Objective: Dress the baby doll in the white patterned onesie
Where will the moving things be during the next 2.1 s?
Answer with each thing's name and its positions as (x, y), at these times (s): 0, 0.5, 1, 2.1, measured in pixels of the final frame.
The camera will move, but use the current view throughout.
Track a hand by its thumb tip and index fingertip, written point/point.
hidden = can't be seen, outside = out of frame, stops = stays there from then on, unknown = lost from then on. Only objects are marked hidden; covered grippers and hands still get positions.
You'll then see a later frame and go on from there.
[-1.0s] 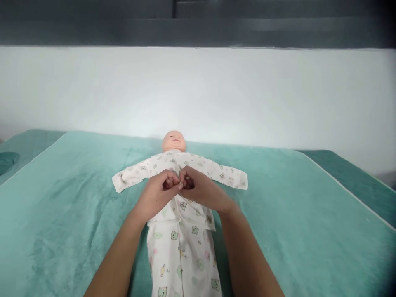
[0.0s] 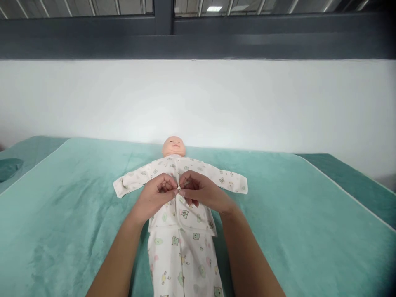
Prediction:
white patterned onesie: (179, 213) (179, 218) (180, 210) (179, 230)
left hand: (178, 189)/(175, 189) (155, 186)/(159, 183) (116, 181)/(119, 166) outside/(169, 290)
right hand: (179, 190)/(182, 188) (192, 174)/(188, 168) (228, 179)/(232, 175) outside

